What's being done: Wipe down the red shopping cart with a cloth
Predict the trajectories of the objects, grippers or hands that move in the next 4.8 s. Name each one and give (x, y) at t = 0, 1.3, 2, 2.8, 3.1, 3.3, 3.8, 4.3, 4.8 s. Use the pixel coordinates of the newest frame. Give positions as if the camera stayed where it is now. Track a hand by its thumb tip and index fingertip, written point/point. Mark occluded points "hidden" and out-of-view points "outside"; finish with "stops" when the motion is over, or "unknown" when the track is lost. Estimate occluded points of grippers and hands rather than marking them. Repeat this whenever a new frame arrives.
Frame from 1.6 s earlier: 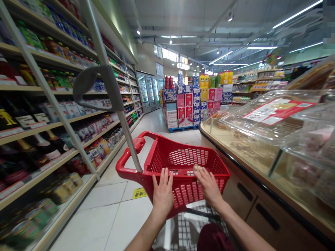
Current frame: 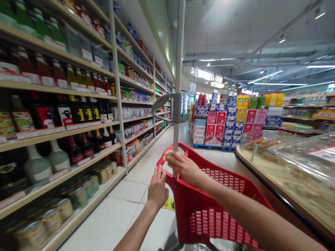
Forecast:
small off-white cloth: (169, 156) (177, 199) (192, 181) (215, 197) (231, 200) (233, 232) (242, 206) (247, 210) (266, 235)
left hand: (161, 188)/(165, 170) (159, 188)/(165, 170) (171, 188)/(174, 171) (189, 204)/(192, 185) (191, 205)/(193, 185) (191, 205)/(194, 185) (196, 205)/(199, 187) (203, 209)/(205, 191) (202, 210)/(205, 191)
right hand: (174, 164)/(166, 159) (180, 210)/(172, 202) (191, 202)/(185, 192) (218, 219)/(210, 207) (236, 228)/(228, 213) (238, 235)/(225, 220) (247, 229)/(239, 215) (254, 233)/(242, 217) (274, 248)/(258, 228)

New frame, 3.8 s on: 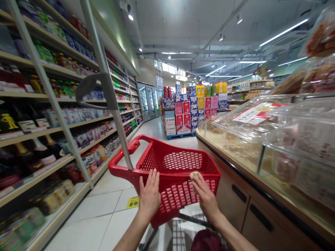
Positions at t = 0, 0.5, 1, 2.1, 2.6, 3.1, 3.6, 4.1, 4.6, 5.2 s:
small off-white cloth: (194, 176) (199, 177) (214, 191) (217, 189) (195, 187) (183, 172) (169, 183) (146, 192) (131, 170) (119, 159)
left hand: (156, 191)/(158, 173) (164, 192)/(165, 175) (164, 193)/(166, 175) (165, 193)/(166, 176) (165, 194)/(166, 176) (161, 194)/(162, 176) (136, 188)/(137, 171) (121, 190)/(127, 170) (112, 189)/(120, 168) (111, 192)/(121, 170)
right hand: (199, 193)/(192, 184) (204, 193)/(195, 184) (219, 198)/(209, 188) (224, 199)/(213, 187) (203, 196)/(192, 188) (188, 191)/(181, 182) (172, 195)/(162, 189) (150, 199)/(140, 196) (133, 191)/(123, 185) (123, 165)/(112, 164)

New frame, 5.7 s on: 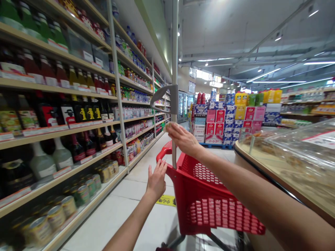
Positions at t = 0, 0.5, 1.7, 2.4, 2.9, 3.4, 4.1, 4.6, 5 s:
small off-white cloth: (169, 127) (171, 122) (177, 133) (179, 170) (180, 172) (195, 182) (226, 187) (265, 201) (265, 200)
left hand: (160, 182)/(167, 164) (160, 183)/(167, 164) (160, 183)/(168, 164) (162, 182)/(168, 164) (166, 187)/(168, 167) (181, 187)/(182, 169) (193, 192)/(196, 177) stops
right hand: (176, 142)/(166, 137) (177, 142)/(168, 134) (181, 147)/(173, 139) (179, 175)/(176, 163) (176, 173)/(176, 169) (195, 190)/(194, 178) (231, 198)/(222, 188) (265, 215)/(255, 197) (262, 207)/(253, 192)

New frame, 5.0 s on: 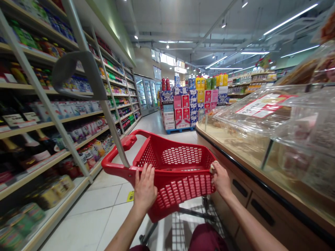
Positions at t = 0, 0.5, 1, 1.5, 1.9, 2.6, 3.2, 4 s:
small off-white cloth: (213, 169) (202, 169) (208, 167) (201, 173) (212, 171) (188, 175) (215, 171) (192, 172)
right hand: (211, 175)/(205, 165) (198, 175)/(199, 166) (210, 172)/(204, 166) (201, 178)/(200, 171) (217, 173)/(212, 167) (197, 178)/(190, 172) (213, 173)/(207, 168) (197, 177)/(190, 169)

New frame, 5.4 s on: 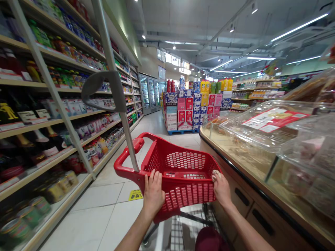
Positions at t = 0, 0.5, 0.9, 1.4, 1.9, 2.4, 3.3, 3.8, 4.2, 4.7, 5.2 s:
small off-white cloth: (215, 176) (209, 174) (199, 174) (182, 174) (167, 173) (161, 174) (123, 153) (142, 180) (140, 177) (151, 177) (150, 170)
left hand: (160, 189)/(161, 174) (160, 189)/(161, 173) (159, 189)/(161, 173) (159, 190)/(161, 174) (159, 191)/(161, 174) (147, 193)/(155, 175) (122, 187)/(130, 166) (121, 187)/(129, 168) (121, 188)/(129, 168) (151, 186)/(154, 185) (141, 181)/(148, 170)
right hand: (209, 178)/(205, 172) (207, 181)/(202, 173) (200, 181)/(195, 173) (188, 183)/(182, 175) (173, 183)/(166, 175) (165, 183)/(157, 175) (131, 158)/(117, 159) (142, 193)/(133, 192) (145, 181)/(136, 177) (154, 184)/(152, 172) (155, 176)/(148, 169)

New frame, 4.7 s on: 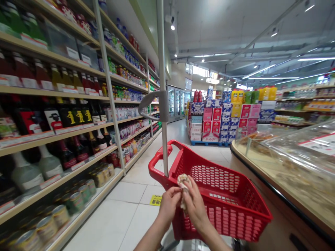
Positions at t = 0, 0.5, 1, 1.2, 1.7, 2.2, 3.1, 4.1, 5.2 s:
small off-white cloth: (183, 185) (181, 178) (194, 186) (234, 197) (242, 199) (233, 198) (263, 211) (229, 200) (237, 202)
left hand: (183, 194)/(186, 193) (172, 186)/(179, 176) (182, 194)/(187, 182) (184, 196)/(188, 183) (191, 201)/(195, 186) (192, 200)/(194, 185) (192, 201)/(194, 186) (193, 203)/(196, 187) (194, 205)/(196, 188)
right hand: (186, 192)/(184, 180) (186, 185)/(179, 176) (203, 198)/(195, 186) (232, 204)/(224, 192) (249, 211)/(238, 196) (245, 215)/(234, 197) (267, 222)/(254, 201) (244, 214)/(231, 199) (251, 218)/(236, 200)

